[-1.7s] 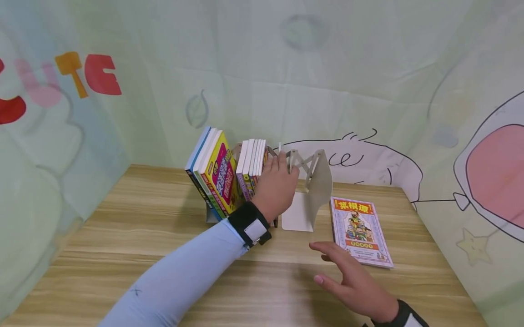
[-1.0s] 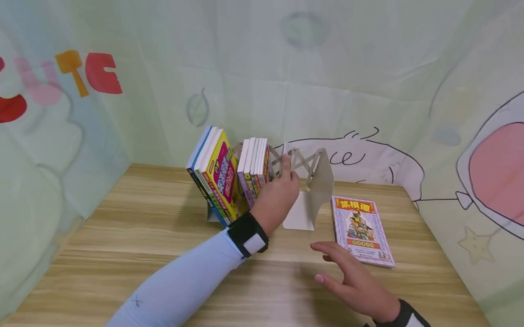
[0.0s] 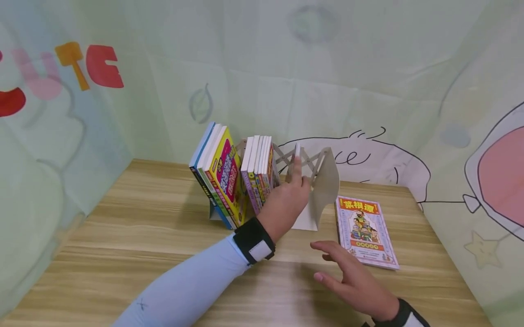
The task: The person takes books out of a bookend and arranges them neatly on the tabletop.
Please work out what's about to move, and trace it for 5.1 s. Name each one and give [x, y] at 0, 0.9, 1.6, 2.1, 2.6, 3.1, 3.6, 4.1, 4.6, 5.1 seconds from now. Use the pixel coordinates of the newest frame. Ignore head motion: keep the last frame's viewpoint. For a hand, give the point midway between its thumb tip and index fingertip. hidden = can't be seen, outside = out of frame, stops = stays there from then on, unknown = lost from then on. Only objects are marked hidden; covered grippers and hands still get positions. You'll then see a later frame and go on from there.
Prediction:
dark red Sherlock Holmes book: [296, 168] [297, 168] [298, 167] [296, 170] [289, 178] [276, 190] [275, 217] [288, 260] [291, 273] [297, 273]
left hand: [287, 183] [288, 184] [290, 186] [287, 193] [279, 205] [263, 206] [250, 221] [259, 246] [262, 260] [264, 257]
right hand: [302, 256] [304, 254] [305, 254] [306, 255] [309, 257] [311, 255] [314, 250] [314, 248] [308, 268] [315, 268]

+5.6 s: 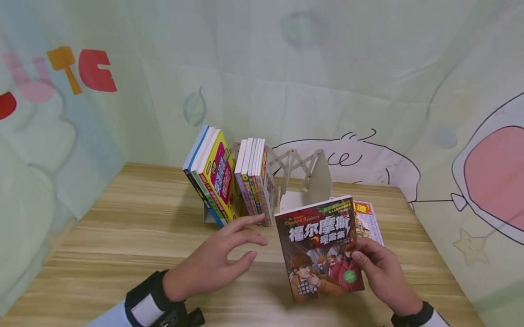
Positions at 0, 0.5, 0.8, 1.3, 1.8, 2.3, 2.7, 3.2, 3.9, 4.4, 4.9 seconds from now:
dark red Sherlock Holmes book: [321, 250] [364, 222] [369, 220] [361, 229] stops
left hand: [252, 248] [253, 250] [252, 248] [249, 252] [251, 256] [254, 262] [256, 261] [256, 256] [258, 255] [262, 254] [262, 227]
right hand: [338, 245] [376, 222] [382, 221] [373, 229] [372, 227] [370, 230] [364, 228] [333, 230] [289, 255] [290, 260] [291, 261]

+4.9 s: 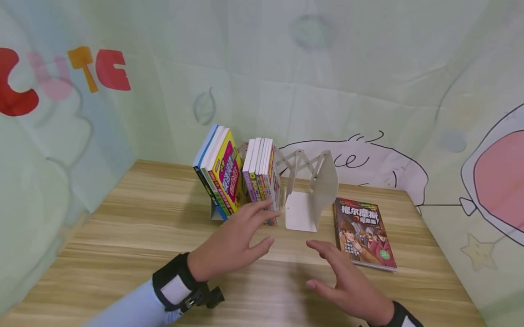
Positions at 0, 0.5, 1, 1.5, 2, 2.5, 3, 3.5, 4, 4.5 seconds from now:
white book with magenta title banner: [273, 180] [273, 180] [273, 180] [277, 177] [282, 173] [286, 168] [288, 168] [293, 170] [290, 171] [277, 172]
left hand: [268, 225] [271, 188] [271, 168] [268, 169] [275, 171] [278, 175] [280, 179] [281, 185] [278, 188] [274, 190]

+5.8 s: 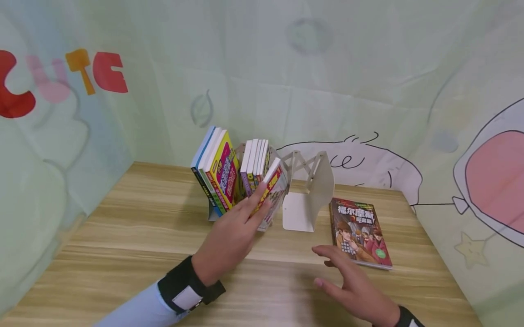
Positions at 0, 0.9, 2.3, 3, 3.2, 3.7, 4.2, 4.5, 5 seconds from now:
white book with magenta title banner: [273, 193] [303, 261] [369, 218] [363, 231] stops
left hand: [255, 213] [272, 271] [258, 246] stops
right hand: [302, 261] [308, 259] [377, 222] [376, 231] [374, 230] [375, 231] [360, 230] [336, 236] [304, 247]

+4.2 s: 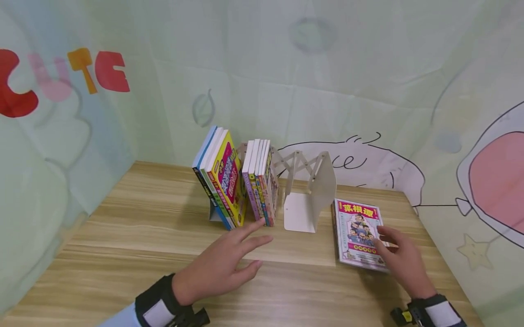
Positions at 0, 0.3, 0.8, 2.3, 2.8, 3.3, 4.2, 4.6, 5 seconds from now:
cream book with blue title banner: [270, 183] [270, 183] [270, 183] [270, 183] [270, 183] [272, 181] [280, 169] [281, 172] [282, 177]
left hand: [258, 249] [258, 248] [259, 250] [267, 166] [262, 169] [263, 172] [273, 187] [272, 194] [268, 199]
right hand: [363, 231] [338, 237] [306, 249] [307, 256] stops

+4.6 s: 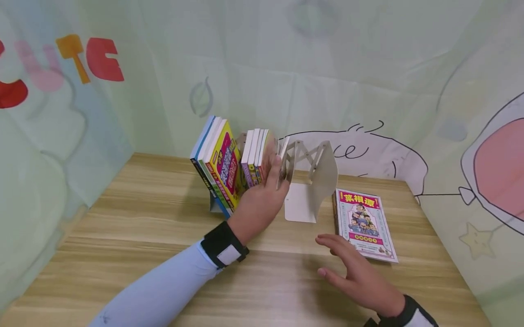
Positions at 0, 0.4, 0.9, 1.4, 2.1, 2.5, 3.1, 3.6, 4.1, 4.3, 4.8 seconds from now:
cream book with blue title banner: [282, 163] [283, 168] [275, 179] [272, 181] [280, 192] [316, 252] [307, 251] [323, 235] [372, 205] [374, 212] [365, 223]
left hand: [273, 186] [268, 191] [264, 192] [258, 194] [260, 219] [279, 261] [274, 251] [269, 238] [266, 240] stops
right hand: [305, 251] [305, 253] [307, 254] [307, 256] [311, 246] [311, 249] [316, 257] [335, 239] [385, 211] [387, 217] [380, 225]

